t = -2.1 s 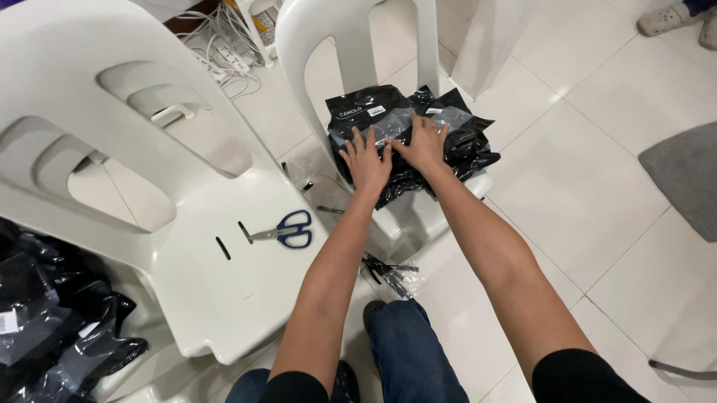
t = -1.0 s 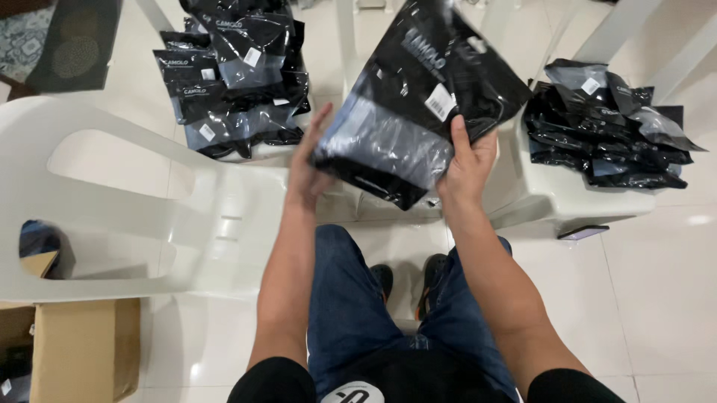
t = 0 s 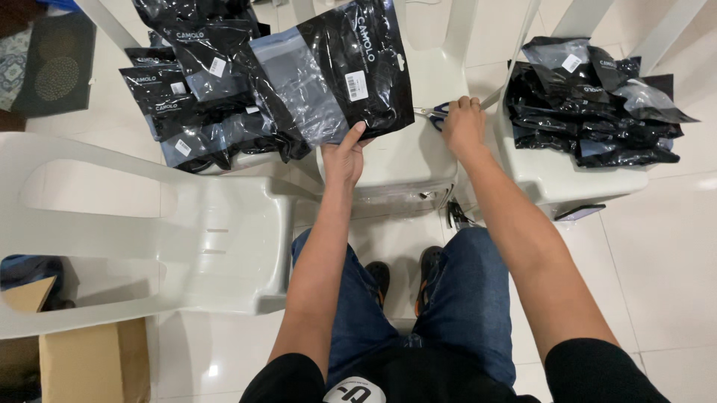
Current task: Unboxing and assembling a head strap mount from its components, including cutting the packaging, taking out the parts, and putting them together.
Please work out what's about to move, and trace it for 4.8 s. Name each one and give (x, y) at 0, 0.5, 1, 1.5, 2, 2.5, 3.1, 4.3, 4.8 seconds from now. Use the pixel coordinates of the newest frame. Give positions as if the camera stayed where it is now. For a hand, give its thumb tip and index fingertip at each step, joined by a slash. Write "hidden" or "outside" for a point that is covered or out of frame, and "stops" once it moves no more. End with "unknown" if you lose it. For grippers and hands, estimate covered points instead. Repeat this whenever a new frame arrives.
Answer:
black CAMOLO pouch: (330, 76) (332, 83) (327, 61) (339, 69) (338, 78) (341, 85) (338, 100) (348, 110) (353, 125)
blue-handled scissors: (435, 113) (426, 130) (418, 168) (413, 159) (415, 160) (419, 164) (414, 169) (425, 137) (432, 104)
left hand: (365, 123)/(351, 111) (364, 126)/(350, 113) (346, 95)/(331, 85) (360, 104)/(346, 91) (361, 109)/(353, 102) (364, 118)/(353, 110) (366, 129)/(353, 124) (386, 153)/(370, 145) (388, 172)/(370, 157)
right hand: (448, 123)/(453, 112) (428, 139)/(435, 136) (414, 194)/(417, 179) (413, 190)/(399, 173) (412, 188)/(402, 171) (414, 178)/(406, 181) (405, 180)/(402, 186) (410, 134)/(412, 153) (419, 101)/(421, 120)

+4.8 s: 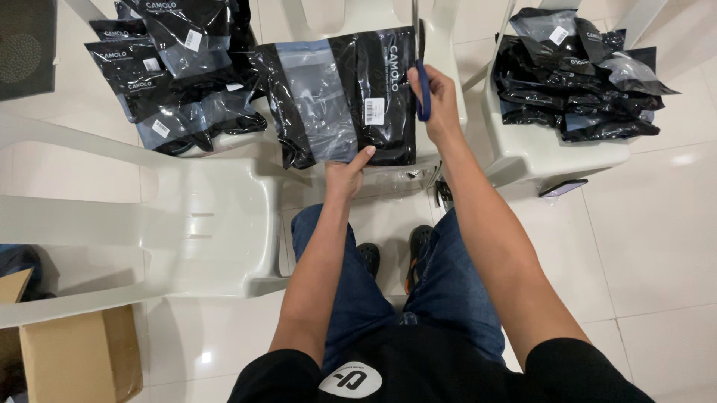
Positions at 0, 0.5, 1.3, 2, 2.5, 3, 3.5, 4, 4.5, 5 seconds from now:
black CAMOLO pouch: (338, 98) (353, 104) (391, 75) (401, 97) (404, 98) (403, 95) (404, 99) (406, 93) (408, 98) (396, 104)
blue-handled scissors: (420, 74) (413, 114) hidden hidden hidden hidden hidden hidden hidden hidden
left hand: (376, 147)/(357, 132) (367, 148)/(361, 136) (387, 166)/(369, 182) (399, 102)/(403, 93) (403, 100)/(407, 93) (405, 101)/(410, 91) (399, 102)/(403, 108) (393, 107)/(390, 116) (416, 88)/(411, 97) (393, 105)/(396, 110)
right hand: (407, 69)/(408, 90) (411, 121)/(426, 121) (388, 75)/(394, 79) (389, 85)/(394, 91) (397, 85)/(401, 90) (398, 89)/(403, 97) (396, 91)/(403, 99) (392, 97)/(393, 103) (400, 94)/(401, 104) (397, 108)/(400, 108)

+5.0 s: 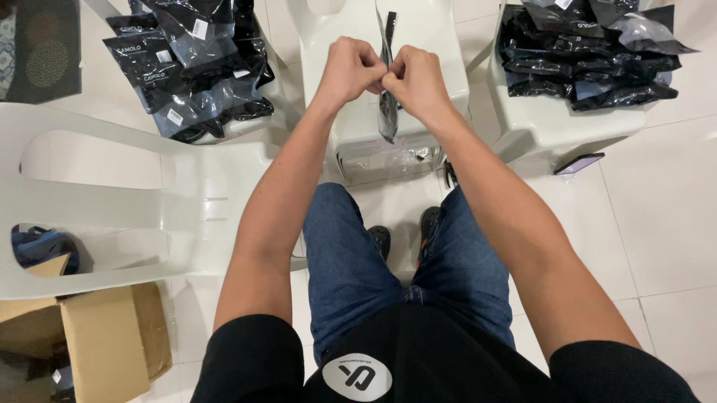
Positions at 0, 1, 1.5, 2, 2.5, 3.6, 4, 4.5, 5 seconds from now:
black CAMOLO pouch: (387, 76) (377, 80) (374, 77) (378, 88) (385, 87) (326, 51) (353, 68) (353, 60) (344, 54)
left hand: (383, 77)/(386, 81) (361, 73)/(358, 69) (346, 78)/(336, 69) (330, 79)/(337, 67) (371, 71)/(378, 58) (332, 80)/(307, 37) (370, 105)/(343, 59) (348, 61)/(329, 20) (333, 54)/(309, 16)
right hand: (389, 81)/(391, 80) (379, 66)/(392, 75) (406, 62)/(409, 73) (425, 61)/(430, 74) (396, 76)/(405, 87) (414, 27)/(363, 32) (411, 55)/(374, 56) (409, 63)/(367, 67) (395, 74)/(366, 68)

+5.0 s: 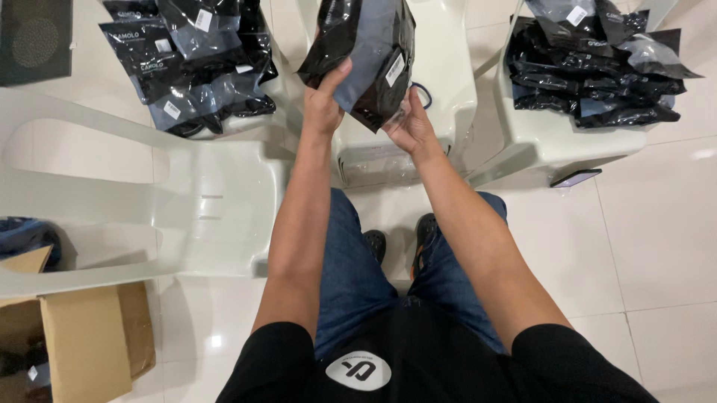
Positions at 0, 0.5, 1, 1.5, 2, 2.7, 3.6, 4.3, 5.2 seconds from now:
black CAMOLO pouch: (362, 56) (345, 51) (301, 39) (344, 80) (338, 88) stops
small clear plastic bag: (398, 115) (404, 98) (434, 93) (387, 67) (383, 92) (378, 73) (374, 82) (376, 90) (388, 105)
small clear plastic bag with black mount: hidden (407, 76) (432, 64) (374, 36) (367, 72) hidden (367, 65) stops
left hand: (352, 55)/(327, 14) (332, 32)/(339, 16) (275, 52)/(292, 40) (341, 92)/(329, 88) (344, 115)/(344, 152) (381, 88)/(372, 81) (373, 76)/(368, 78) (379, 82)/(371, 80) (389, 95)/(395, 97)
right hand: (410, 79)/(380, 70) (413, 79)/(421, 72) (448, 70)/(445, 74) (397, 33)/(401, 42) (378, 63)/(404, 62) (401, 62)/(411, 64) (387, 77)/(393, 76) (375, 93)/(385, 97) (379, 96)/(386, 102)

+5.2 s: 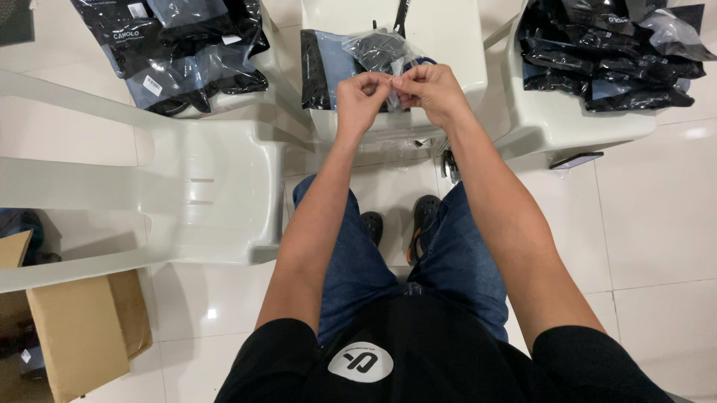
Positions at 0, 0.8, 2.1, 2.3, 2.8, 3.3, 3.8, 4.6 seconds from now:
small clear plastic bag: (394, 90) (401, 76) (400, 34) (391, 42) (388, 44) (381, 47) (357, 42) (337, 52)
black plastic mount piece: hidden hidden (404, 22) (398, 39) (391, 45) (388, 54) (387, 63) (355, 89)
left hand: (396, 79)/(402, 80) (377, 73)/(380, 80) (399, 18)/(390, 6) (401, 25)/(398, 12) (382, 21)/(380, 26) (370, 16)/(368, 24) (318, 2)/(314, 3) (302, 42)/(303, 41)
right hand: (385, 79)/(392, 86) (431, 66)/(432, 73) (430, 30)/(391, 26) (427, 31)/(396, 26) (417, 41)/(389, 46) (398, 62)/(388, 52) (401, 64)/(407, 70) (341, 90)/(344, 61)

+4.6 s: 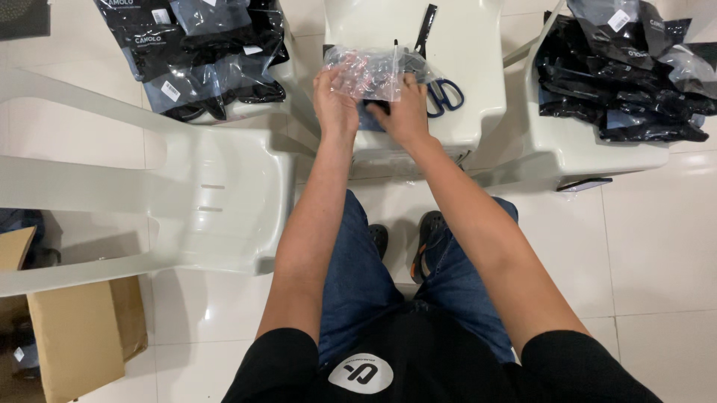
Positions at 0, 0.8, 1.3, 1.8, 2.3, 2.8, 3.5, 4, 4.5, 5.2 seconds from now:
small clear plastic bag: (367, 74) (507, 74) (533, 105) hidden hidden hidden hidden hidden hidden hidden
small clear plastic bag with black mount: (410, 65) (410, 65) (410, 65) (415, 63) (411, 100) (416, 73) (413, 58) (436, 54) (432, 72) (440, 77)
black plastic mount piece: (378, 107) (380, 88) (380, 88) (380, 88) (380, 88) (380, 88) (380, 88) (380, 88) hidden hidden
left hand: (334, 62)/(334, 62) (455, 72)/(452, 71) (504, 95)/(500, 93) (451, 95)/(448, 76) (419, 118)/(414, 111) (429, 94)/(431, 86) (385, 39)/(388, 37) (437, 54)/(441, 45) (442, 53)/(441, 50) (454, 70)/(449, 60)
right hand: (366, 109)/(370, 82) (512, 96)/(527, 100) (549, 110)/(549, 121) (494, 99)/(497, 97) (434, 94)/(438, 87) (439, 67)/(452, 64) (449, 58)/(435, 62) (437, 54)/(443, 62) (425, 75)/(430, 76) (433, 60)/(437, 64)

